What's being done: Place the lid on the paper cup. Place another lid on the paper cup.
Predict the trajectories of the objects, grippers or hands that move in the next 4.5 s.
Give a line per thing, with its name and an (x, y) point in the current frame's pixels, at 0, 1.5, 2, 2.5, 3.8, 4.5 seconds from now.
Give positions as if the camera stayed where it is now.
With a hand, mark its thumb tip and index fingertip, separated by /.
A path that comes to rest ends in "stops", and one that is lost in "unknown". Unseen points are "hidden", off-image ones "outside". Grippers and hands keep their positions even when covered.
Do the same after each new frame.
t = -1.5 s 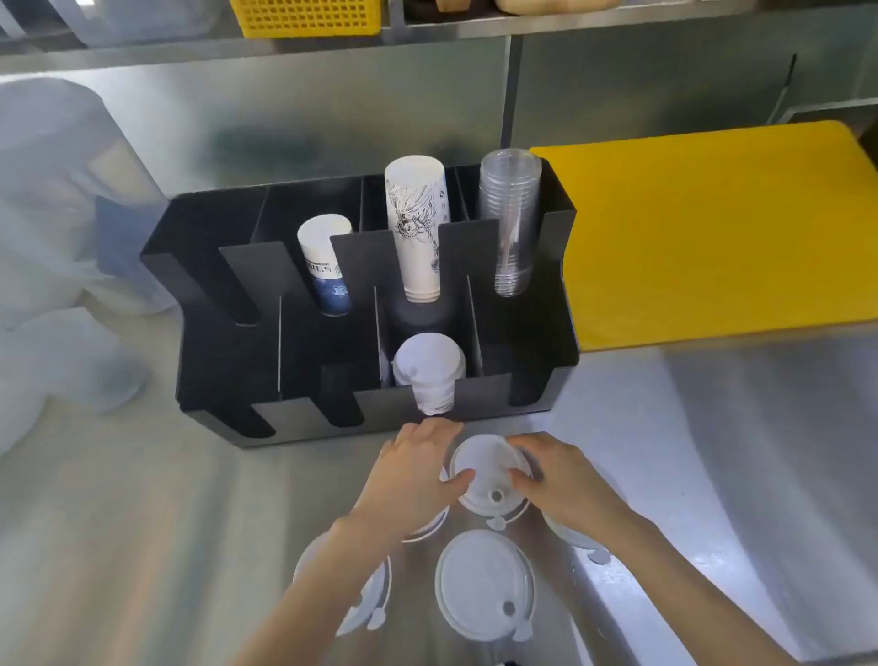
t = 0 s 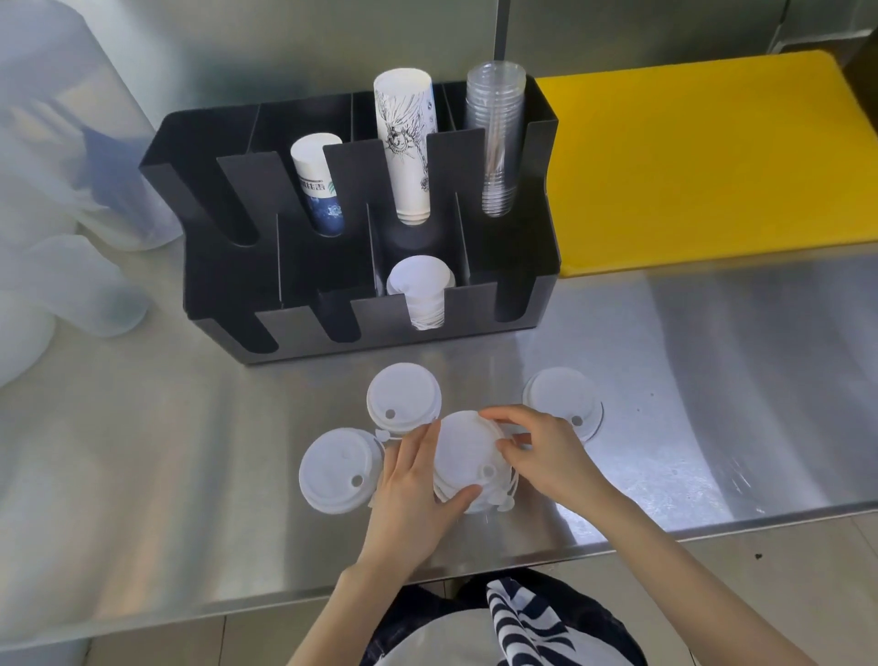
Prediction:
white plastic cup lid: (468, 449) (471, 401) (482, 405) (464, 400) hidden hidden
white plastic cup lid: (479, 477) (473, 415) hidden hidden hidden hidden
white plastic cup lid: (564, 404) (564, 404) (564, 404) (566, 399) (478, 396) (474, 397)
left hand: (479, 478)/(440, 409) (467, 423)/(454, 375) (502, 410)/(487, 357) (553, 428)/(541, 365) (473, 421)/(451, 366) (461, 411)/(443, 355)
right hand: (498, 442)/(476, 412) (491, 419)/(486, 381) (530, 395)/(530, 359) (576, 404)/(589, 371) (495, 411)/(494, 375) (488, 394)/(487, 363)

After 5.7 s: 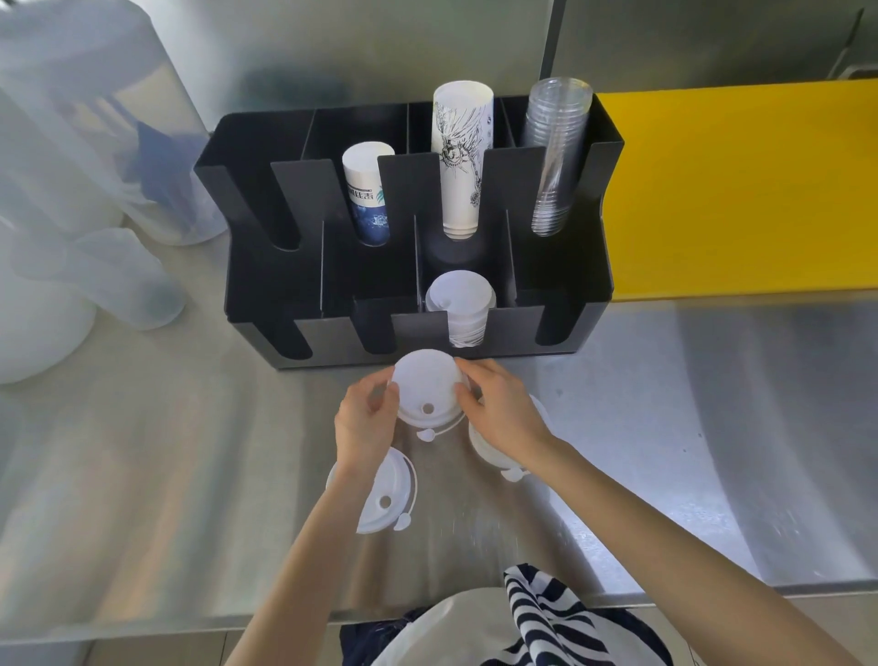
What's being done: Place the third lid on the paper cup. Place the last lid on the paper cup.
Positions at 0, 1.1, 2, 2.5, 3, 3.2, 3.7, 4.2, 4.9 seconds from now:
white plastic cup lid: (427, 387) (513, 421) (514, 423) (511, 429) (511, 429) (511, 429) (511, 429) (511, 429) hidden
white plastic cup lid: (373, 489) (373, 489) (373, 489) (373, 489) (373, 488) (377, 482) (410, 433) (469, 417) (513, 419)
left hand: (391, 385)/(399, 369) (480, 424)/(477, 409) (479, 414)/(469, 393) (433, 454)/(395, 389) (395, 499)/(354, 429) (397, 499)/(367, 427) (425, 467)/(382, 401) (444, 420)/(437, 384) (483, 415)/(482, 388)
right hand: (457, 383)/(450, 358) (538, 411)/(532, 391) (531, 410)/(532, 391) (440, 435)/(435, 388) (391, 476)/(385, 434) (397, 465)/(387, 438) (437, 420)/(438, 389) (504, 397)/(497, 383) (541, 411)/(538, 397)

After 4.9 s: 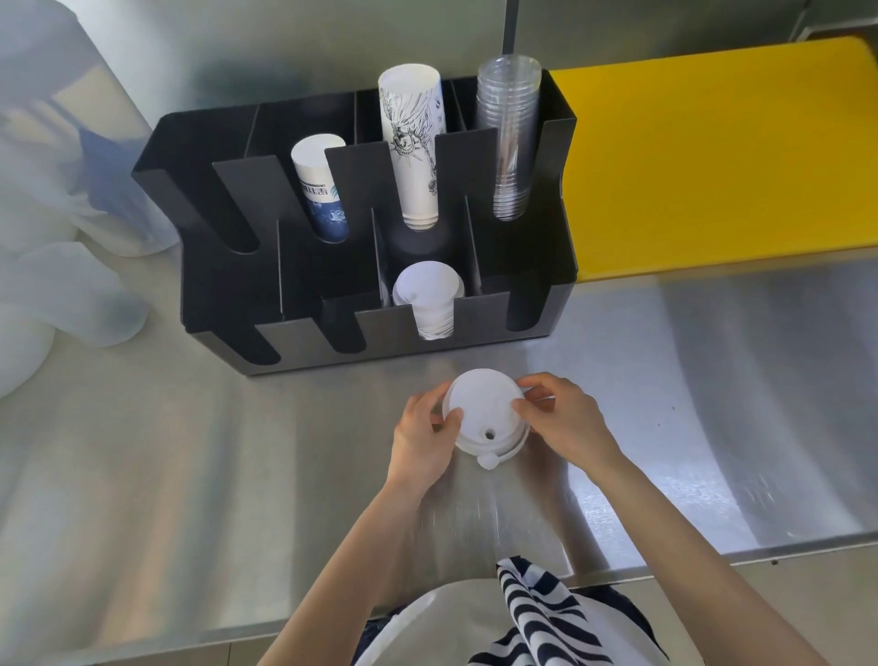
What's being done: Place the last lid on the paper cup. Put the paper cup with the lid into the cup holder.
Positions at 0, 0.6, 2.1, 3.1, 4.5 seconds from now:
white plastic cup lid: (484, 409) (485, 409) (451, 393) (404, 283) (425, 253)
left hand: (457, 407)/(455, 380) (459, 406)/(457, 398) (426, 400)/(421, 366) (425, 334)/(360, 260) (442, 281)/(403, 220)
right hand: (514, 399)/(511, 384) (519, 397)/(512, 395) (466, 434)/(460, 442) (418, 330)/(424, 331) (428, 306)/(423, 308)

